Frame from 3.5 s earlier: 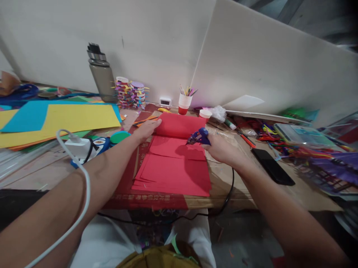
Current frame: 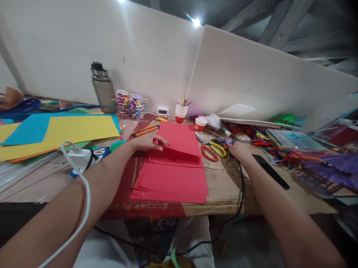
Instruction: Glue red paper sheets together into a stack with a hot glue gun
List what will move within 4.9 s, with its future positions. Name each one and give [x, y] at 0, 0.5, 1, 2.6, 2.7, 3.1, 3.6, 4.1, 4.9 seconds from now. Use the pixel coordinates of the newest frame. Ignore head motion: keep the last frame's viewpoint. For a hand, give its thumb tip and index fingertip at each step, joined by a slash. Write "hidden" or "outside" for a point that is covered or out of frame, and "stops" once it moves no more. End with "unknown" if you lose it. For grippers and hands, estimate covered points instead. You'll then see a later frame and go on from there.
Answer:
left hand: [164, 150]/[167, 147] [172, 142]/[171, 144] [176, 156]/[174, 141] [166, 146]/[164, 139] [166, 136]/[166, 132] [173, 153]/[169, 139] [173, 155]/[169, 139] [165, 163]/[166, 140] [161, 139]/[160, 137]
right hand: [227, 143]/[229, 146] [179, 142]/[179, 134] [173, 151]/[176, 140] [166, 156]/[168, 141] [165, 159]/[165, 145] [170, 156]/[172, 142] [172, 156]/[175, 143] [172, 156]/[174, 143] [165, 166]/[161, 155]

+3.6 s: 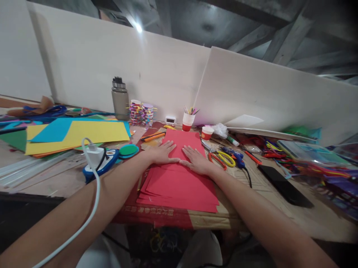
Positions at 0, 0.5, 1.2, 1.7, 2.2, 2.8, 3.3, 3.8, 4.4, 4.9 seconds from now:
left hand: [180, 161]/[176, 145] [172, 169]/[173, 146] [168, 144]/[168, 143] [172, 146]/[170, 148] unknown
right hand: [179, 161]/[182, 149] [179, 162]/[181, 149] [172, 171]/[168, 160] [177, 165]/[174, 166] [182, 161]/[180, 163] [182, 168]/[179, 162] [187, 156]/[186, 158] [203, 158]/[198, 158] [202, 156]/[200, 154] [201, 153]/[201, 155]

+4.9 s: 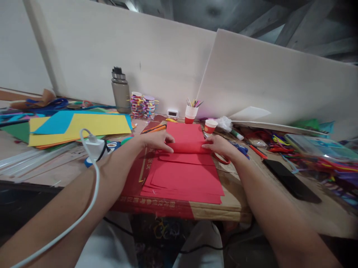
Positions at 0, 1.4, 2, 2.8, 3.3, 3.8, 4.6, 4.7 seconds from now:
blue hot glue gun: [242, 150] [255, 139] [200, 140] [196, 144] [207, 144] [199, 145] [220, 144] [222, 143]
right hand: [203, 146]/[204, 148] [246, 146]/[247, 147] [206, 150]/[203, 146] [199, 152]/[198, 148] [210, 151]/[207, 147] [202, 152]/[200, 147] [221, 152]/[221, 148] [222, 151]/[223, 148]

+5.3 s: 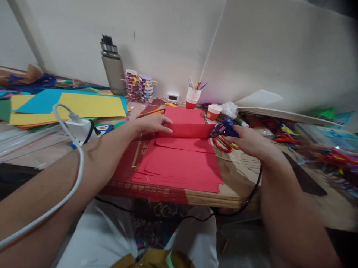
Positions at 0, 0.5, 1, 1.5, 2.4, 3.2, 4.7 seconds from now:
blue hot glue gun: [224, 130] [217, 132] [214, 131] [224, 132] [229, 132] [228, 131] [227, 129]
right hand: [225, 137]/[226, 136] [220, 141]/[217, 136] [217, 140]/[214, 136] [225, 141]/[223, 137] [231, 141]/[230, 141] [229, 140]/[231, 140] [227, 138]/[229, 137]

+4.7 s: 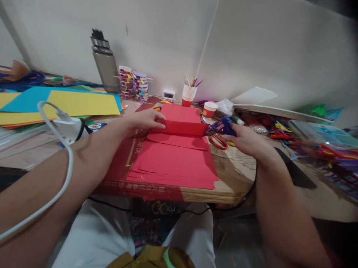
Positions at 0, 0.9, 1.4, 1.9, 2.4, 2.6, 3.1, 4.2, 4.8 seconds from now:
blue hot glue gun: [222, 127] [205, 129] [201, 127] [187, 125] [192, 125] [191, 126] [169, 123] [169, 125] [187, 125]
top red paper sheet: [182, 121] [181, 120] [178, 120] [175, 117] [175, 119] [175, 120] [182, 117] [183, 118] [173, 119]
left hand: [164, 129]/[162, 130] [165, 129]/[165, 129] [164, 129]/[162, 129] [165, 127]/[161, 128] [161, 125]/[160, 127] [161, 126]/[159, 127] [159, 124]/[159, 126] [161, 122]/[159, 126] [162, 123]/[158, 126]
right hand: [222, 135]/[225, 134] [207, 137]/[206, 133] [204, 135]/[202, 130] [189, 134]/[190, 131] [193, 134]/[192, 129] [193, 135]/[192, 131] [171, 133]/[172, 128] [171, 135]/[171, 130] [189, 135]/[189, 132]

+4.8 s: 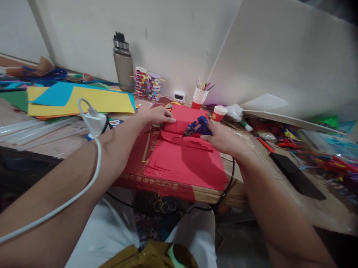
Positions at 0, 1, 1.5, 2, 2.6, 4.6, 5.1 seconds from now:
blue hot glue gun: [199, 127] [196, 126] [181, 124] [182, 125] [194, 127] [211, 127] [248, 124]
top red paper sheet: [185, 120] [185, 118] [194, 119] [195, 119] [186, 118] [187, 120] [191, 126]
left hand: [174, 123]/[170, 125] [175, 122]/[170, 125] [173, 122]/[170, 125] [174, 122]/[170, 125] [174, 122]/[169, 125] [175, 127]/[172, 128] [179, 124]/[175, 132]
right hand: [201, 136]/[200, 133] [198, 136]/[198, 133] [184, 134]/[183, 130] [185, 135]/[184, 130] [197, 136]/[196, 133] [210, 136]/[209, 133] [247, 127]/[245, 135]

